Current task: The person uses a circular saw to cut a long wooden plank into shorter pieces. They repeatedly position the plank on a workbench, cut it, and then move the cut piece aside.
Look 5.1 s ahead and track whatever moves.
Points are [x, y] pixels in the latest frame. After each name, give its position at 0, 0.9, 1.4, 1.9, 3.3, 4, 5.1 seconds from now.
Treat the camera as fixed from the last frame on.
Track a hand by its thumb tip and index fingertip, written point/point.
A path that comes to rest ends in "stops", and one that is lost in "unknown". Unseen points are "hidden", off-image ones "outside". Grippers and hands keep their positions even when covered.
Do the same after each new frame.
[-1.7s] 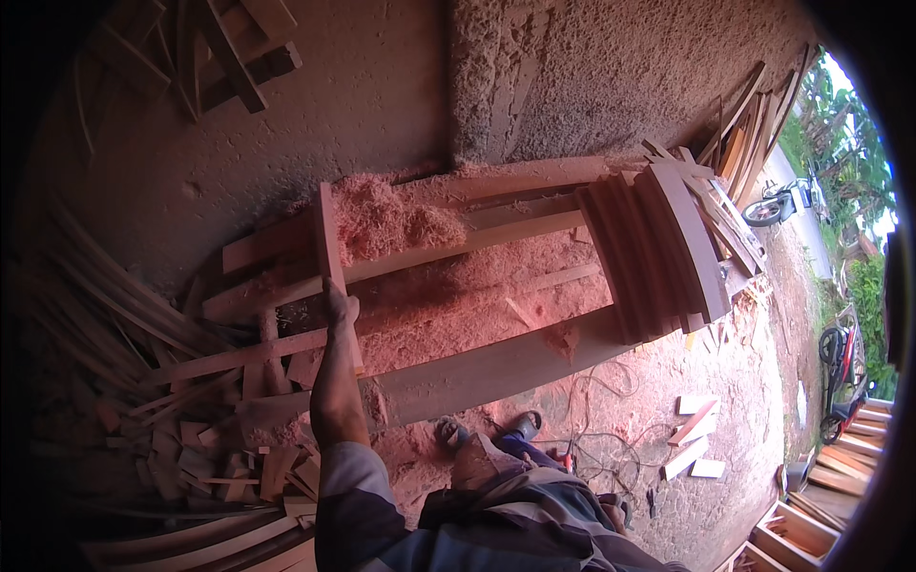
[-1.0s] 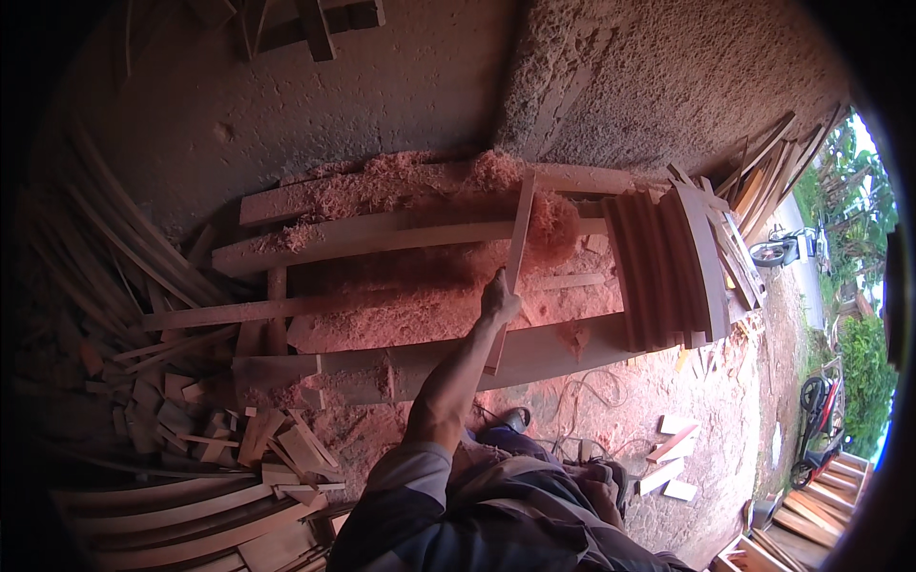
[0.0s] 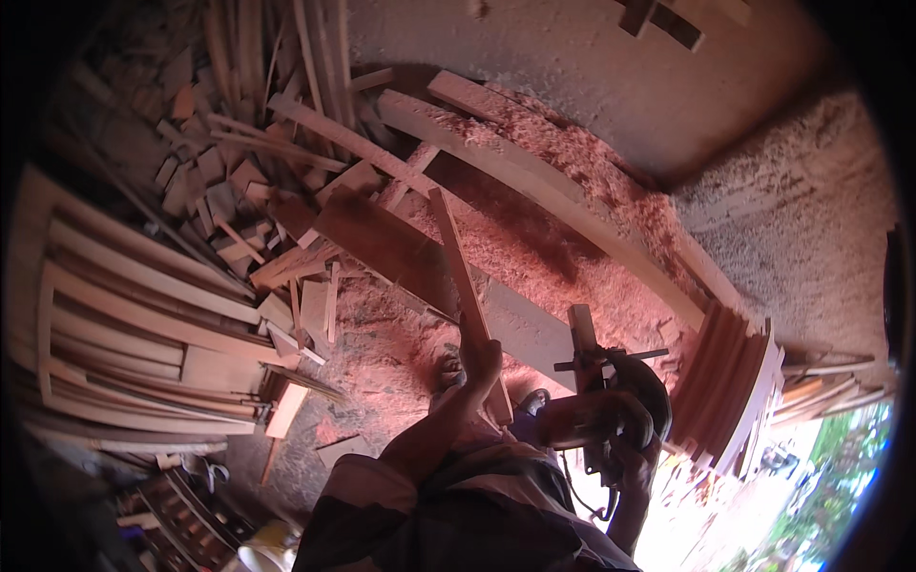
handheld circular saw: [608, 412] [677, 375] [645, 385] [612, 415] [601, 398] [566, 376] [530, 350]
short pinkish wooden plank: [469, 305] [496, 311] [473, 308] [482, 312] [484, 306] [462, 292] [437, 290]
left hand: [489, 340]/[465, 307] [533, 330]/[493, 322] [504, 303]/[460, 301] [505, 357]/[514, 319] [497, 335]/[503, 308] [456, 307]/[456, 286] [418, 284]/[423, 265]
right hand: [617, 438]/[622, 414] [683, 396]/[677, 371] [655, 427]/[660, 401] [624, 450]/[621, 422] [612, 436]/[607, 413] [577, 417]/[569, 390] [542, 395]/[531, 369]

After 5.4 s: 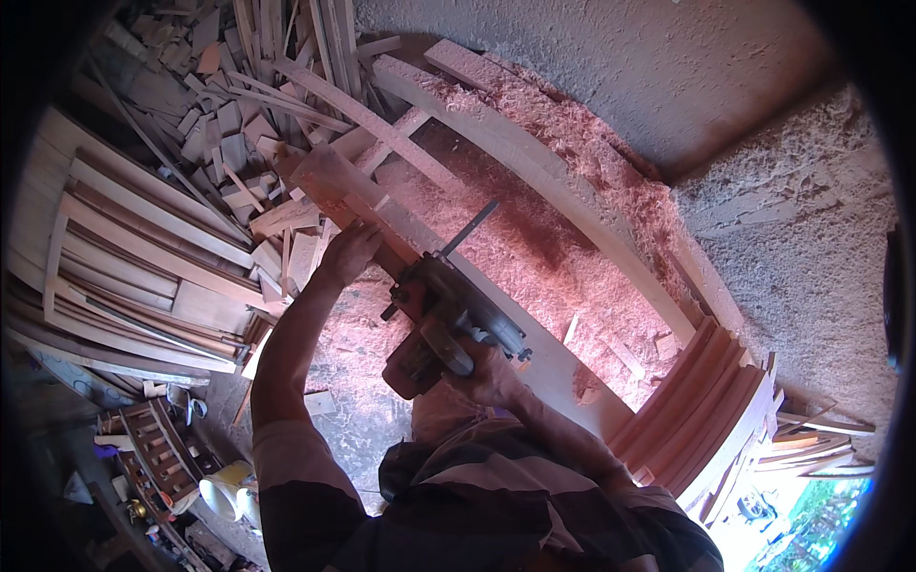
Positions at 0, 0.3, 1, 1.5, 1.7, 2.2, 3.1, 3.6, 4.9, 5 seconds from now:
handheld circular saw: [449, 323] [433, 309] [407, 278] [385, 259] [378, 251] [365, 234] [348, 217] [327, 200] [618, 379] [627, 384]
short pinkish wooden plank: [396, 255] [330, 199] [330, 199] [330, 199] [330, 199] [330, 199] [330, 199] hidden [450, 287] [472, 304]
left hand: [371, 254]/[380, 230] [359, 275]/[344, 261] [340, 322]/[355, 318] [319, 297]/[335, 293] [315, 289]/[331, 282] [311, 275]/[327, 265] [297, 261]/[311, 250] [281, 242]/[296, 229] [475, 301]/[443, 293] [478, 315]/[456, 301]
right hand: [448, 373]/[445, 340] [429, 361]/[426, 330] [392, 329]/[389, 295] [369, 302]/[366, 272] [365, 293]/[362, 266] [355, 275]/[360, 251] [337, 254]/[341, 228] [319, 230]/[325, 211] [618, 405]/[618, 367] [627, 412]/[628, 372]

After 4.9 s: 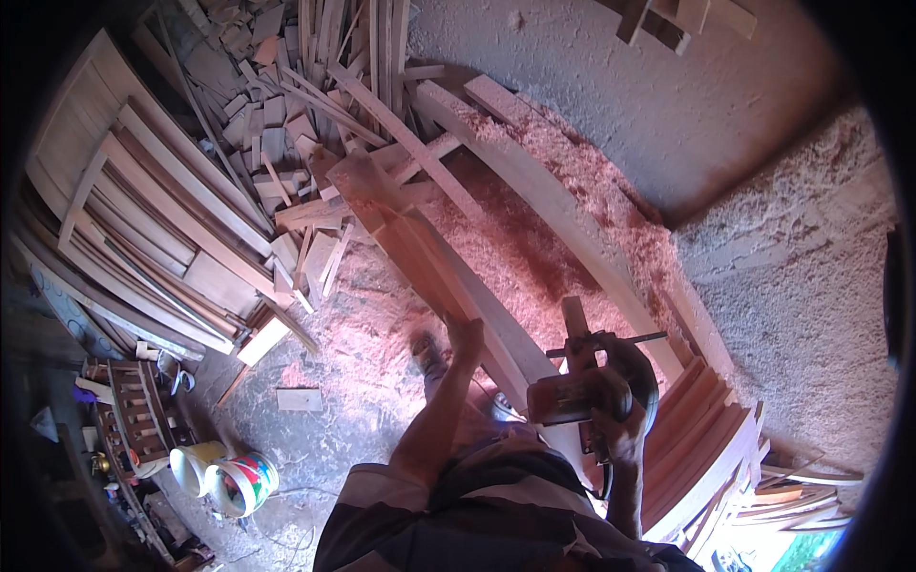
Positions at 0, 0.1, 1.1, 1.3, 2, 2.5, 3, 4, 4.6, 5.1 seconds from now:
handheld circular saw: [601, 389] [609, 395] [629, 401] [627, 399] [616, 398] [610, 400] [549, 414] [533, 407] [524, 396] [506, 373]
short pinkish wooden plank: [455, 300] [473, 319] [449, 289] [445, 295] [460, 313] [455, 291] [450, 299] [457, 296] [453, 293] [441, 282]
left hand: [476, 315]/[448, 304] [478, 327]/[459, 313] [438, 288]/[425, 299] [435, 290]/[421, 298] [469, 322]/[443, 305] [460, 275]/[427, 268] [440, 307]/[434, 267] [459, 310]/[470, 292] [452, 325]/[468, 292] [430, 274]/[441, 258]
right hand: [599, 413]/[602, 378] [607, 422]/[611, 385] [632, 428]/[639, 395] [631, 424]/[640, 386] [623, 422]/[629, 381] [608, 438]/[613, 408] [554, 463]/[558, 426] [536, 458]/[537, 424] [532, 444]/[528, 416] [510, 420]/[505, 391]

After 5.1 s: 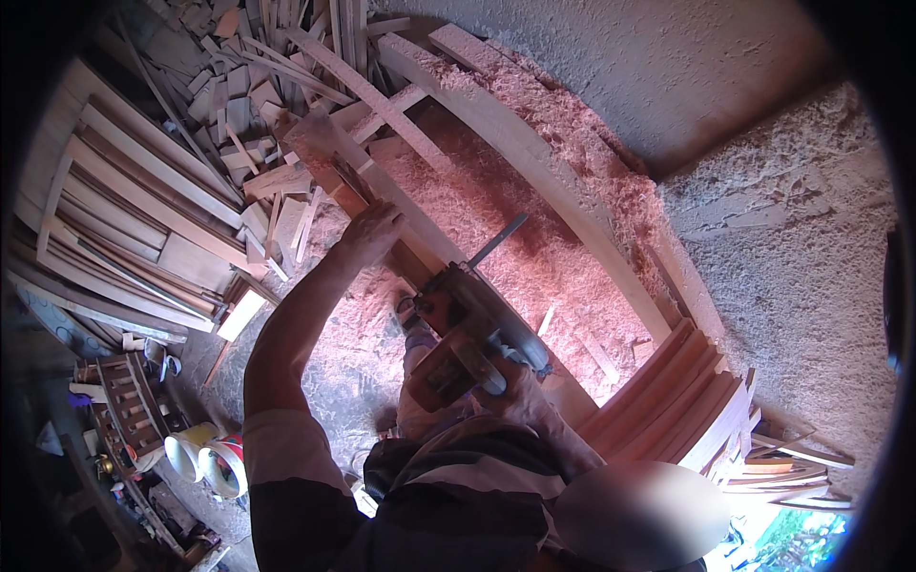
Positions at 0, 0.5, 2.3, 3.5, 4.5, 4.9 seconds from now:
handheld circular saw: [471, 337] [447, 312] [371, 230] [360, 157] [487, 411] [447, 488]
short pinkish wooden plank: [401, 240] [386, 231] [335, 180] [335, 180] [410, 256] [403, 267]
left hand: [392, 232]/[402, 215] [370, 234]/[383, 200] [320, 265]/[336, 257] [284, 252]/[299, 223] [368, 221]/[379, 204] [357, 221]/[374, 215]
right hand: [477, 390]/[471, 357] [449, 368]/[445, 340] [364, 265]/[371, 241] [372, 252]/[369, 202] [454, 443]/[486, 422] [423, 511]/[447, 502]

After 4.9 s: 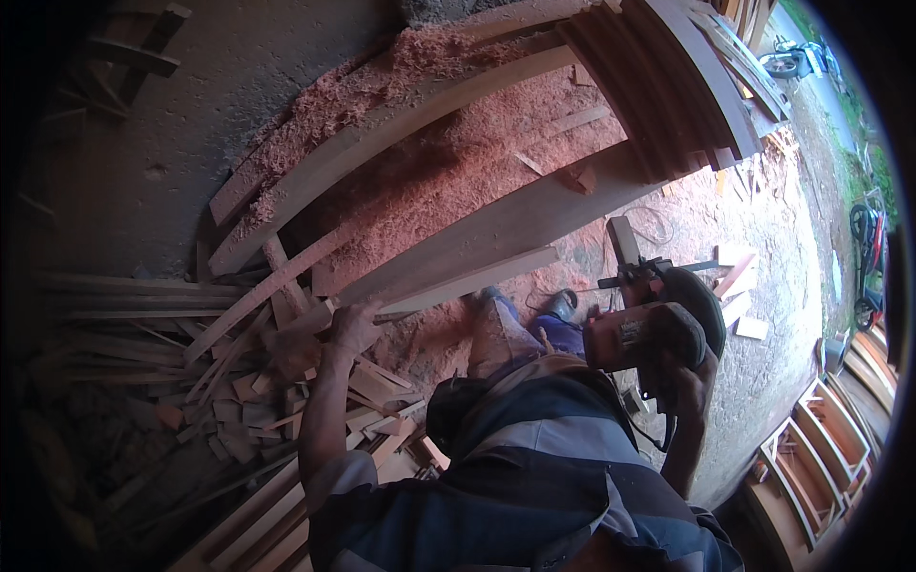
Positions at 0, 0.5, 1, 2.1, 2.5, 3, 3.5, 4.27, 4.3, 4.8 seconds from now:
handheld circular saw: [655, 326] [671, 395] [581, 439] [592, 422] [602, 421] [622, 412] [645, 388] [671, 364] [673, 363] [628, 291]
short pinkish wooden plank: [437, 293] [531, 292] [650, 278] [751, 256] [751, 256] [751, 256] [751, 256] [751, 256] [751, 256] hidden
short pinkish wooden plank: [701, 71] [701, 71] [701, 71] [807, 126] [775, 116] [567, 168] [439, 235] [414, 254] [414, 253] [409, 279]
left hand: [380, 328]/[379, 311] [483, 316]/[474, 294] [630, 283]/[622, 268] [695, 118]/[685, 122] [680, 100]/[654, 104] [534, 223]/[529, 212] [443, 275]/[407, 257] [429, 271]/[419, 262] [429, 270]/[420, 261] [446, 262]/[425, 264]
right hand: [668, 359]/[669, 330] [669, 398]/[677, 383] [588, 433]/[587, 436] [593, 411]/[592, 411] [601, 409]/[600, 410] [613, 403]/[612, 402] [645, 380]/[643, 375] [672, 378]/[675, 359] [675, 379]/[677, 358] [659, 334]/[650, 301]

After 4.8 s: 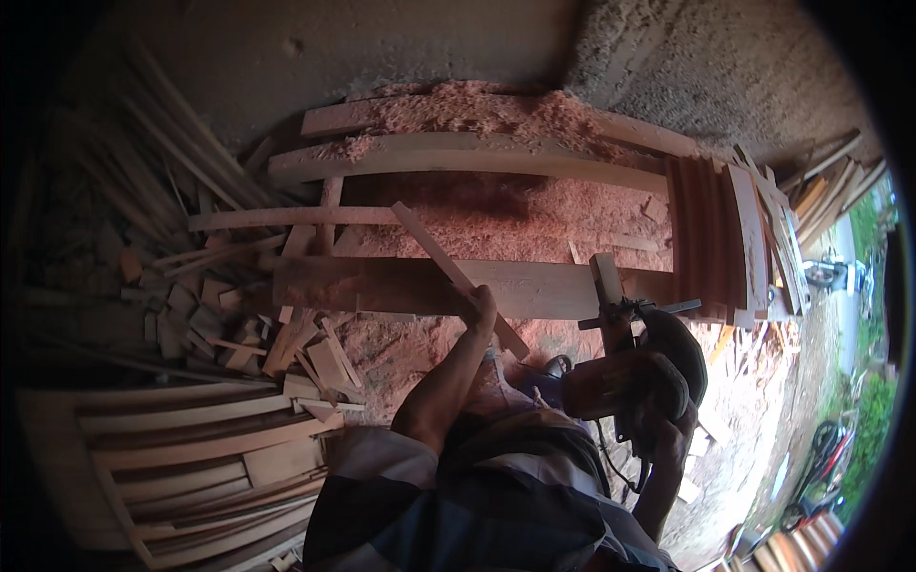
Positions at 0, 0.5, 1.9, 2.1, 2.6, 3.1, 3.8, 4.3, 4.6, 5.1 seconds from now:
handheld circular saw: [641, 372] [638, 301] [572, 319] [568, 317] [566, 319] [545, 317] [514, 315] [485, 310] [471, 310] [443, 310]
short pinkish wooden plank: [458, 280] [461, 301] [437, 300] [436, 296] [440, 295] [429, 297] [416, 299] [399, 297] [392, 296] [375, 294]
left hand: [477, 291]/[457, 283] [486, 302]/[446, 308] [452, 305]/[432, 281] [455, 310]/[433, 285] [446, 313]/[425, 285] [438, 320]/[428, 288] [410, 318]/[394, 287] [385, 316]/[370, 287] [374, 313]/[361, 287] [360, 312]/[348, 286]
right hand: [653, 413]/[653, 388] [659, 320]/[643, 292] [604, 347]/[584, 320] [603, 350]/[583, 323] [599, 351]/[575, 328] [582, 346]/[560, 327] [553, 347]/[531, 328] [521, 344]/[497, 323] [506, 344]/[483, 323] [477, 343]/[453, 318]

